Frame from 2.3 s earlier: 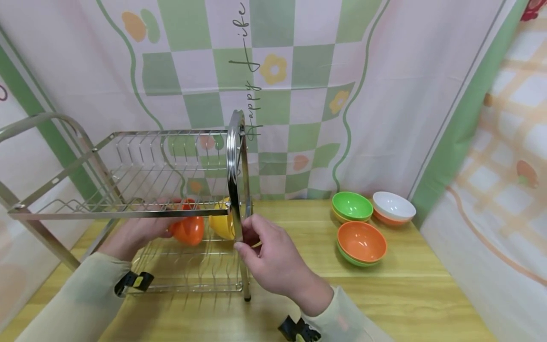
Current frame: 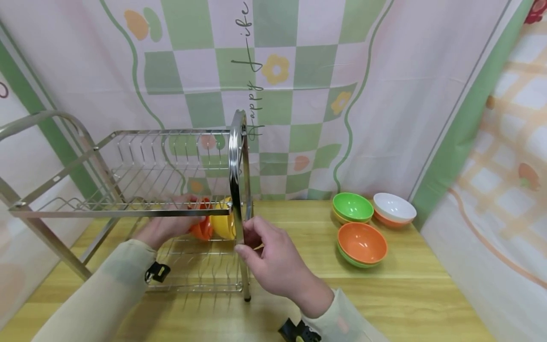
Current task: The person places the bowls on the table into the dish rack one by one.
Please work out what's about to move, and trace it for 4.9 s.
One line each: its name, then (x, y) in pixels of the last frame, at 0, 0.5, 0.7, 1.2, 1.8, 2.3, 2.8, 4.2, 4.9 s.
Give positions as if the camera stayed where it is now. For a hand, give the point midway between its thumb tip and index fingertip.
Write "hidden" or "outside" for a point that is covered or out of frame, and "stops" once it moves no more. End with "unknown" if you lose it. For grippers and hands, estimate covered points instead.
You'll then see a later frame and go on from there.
left hand: (216, 213) (220, 213) (222, 210) (232, 222) (248, 230) (254, 233) stops
right hand: (248, 242) (248, 243) (249, 242) (288, 228) (375, 211) (406, 218) (392, 232) (394, 237) (400, 235)

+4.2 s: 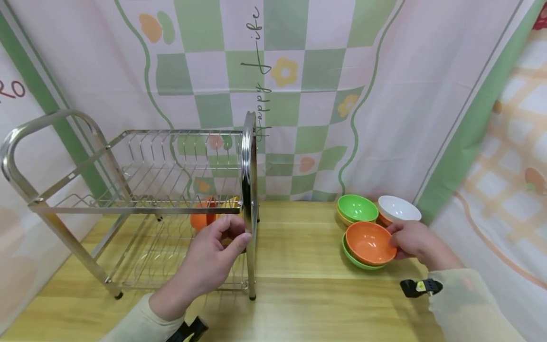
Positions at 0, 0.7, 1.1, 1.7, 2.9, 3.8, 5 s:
orange plastic bowl: (371, 243) (377, 238) (378, 239) (367, 248) (355, 269) (333, 293) (319, 297)
left hand: (261, 235) (261, 236) (261, 236) (261, 237) (274, 272) (300, 265) (301, 271)
right hand: (399, 239) (405, 238) (405, 239) (393, 245) (377, 259) (358, 275) (345, 278)

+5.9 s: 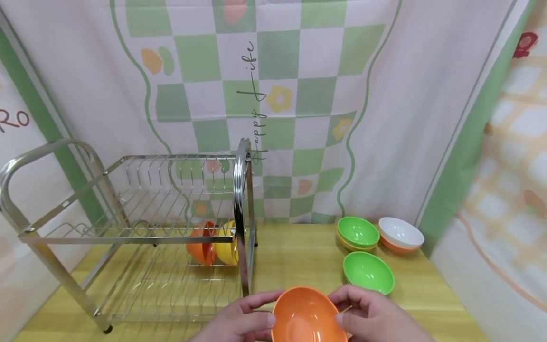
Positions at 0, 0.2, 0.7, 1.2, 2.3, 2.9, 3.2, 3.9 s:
orange plastic bowl: (309, 320) (305, 319) (294, 325) (257, 324) (187, 297) (166, 275) (155, 260) (164, 248)
left hand: (293, 304) (290, 305) (280, 309) (246, 311) (178, 278) (156, 260) (145, 249) (172, 238)
right hand: (342, 311) (340, 304) (345, 291) (338, 278) (266, 260) (249, 256) (246, 261) (247, 264)

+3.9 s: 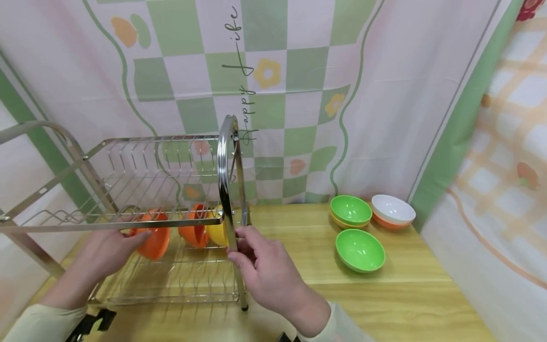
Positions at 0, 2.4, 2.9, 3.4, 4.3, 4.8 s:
orange plastic bowl: (152, 236) (171, 228) (166, 227) stops
left hand: (161, 225) (198, 205) (199, 217) (230, 240) (247, 242) (249, 244)
right hand: (238, 248) (237, 250) (241, 253) (278, 244) (399, 218) (417, 227)

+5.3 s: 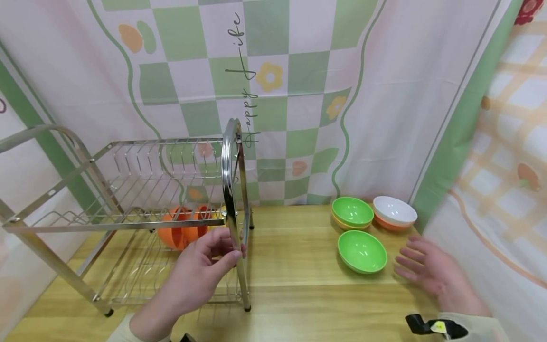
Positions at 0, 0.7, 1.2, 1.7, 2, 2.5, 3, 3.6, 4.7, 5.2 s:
green plastic bowl: (362, 252) (362, 252) (361, 252) (361, 251) (361, 250) (361, 249) (358, 247) (359, 248) (347, 256) (337, 265)
left hand: (254, 250) (253, 253) (253, 254) (253, 254) (253, 254) (253, 254) (253, 253) (255, 252) (251, 245) (254, 277)
right hand: (416, 235) (395, 245) (391, 245) (390, 248) (391, 248) (390, 246) (388, 245) (384, 241) (378, 248) (368, 252)

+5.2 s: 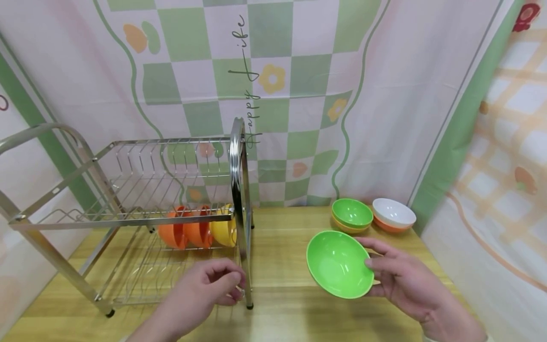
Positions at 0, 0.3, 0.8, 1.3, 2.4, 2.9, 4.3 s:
green plastic bowl: (340, 264) (332, 275) (318, 292) (303, 301) (300, 305) (288, 311) (193, 293)
left hand: (256, 277) (270, 282) (279, 276) (284, 276) (285, 283) (276, 291) (198, 278)
right hand: (369, 252) (364, 259) (349, 271) (334, 277) (331, 283) (331, 278) (261, 242)

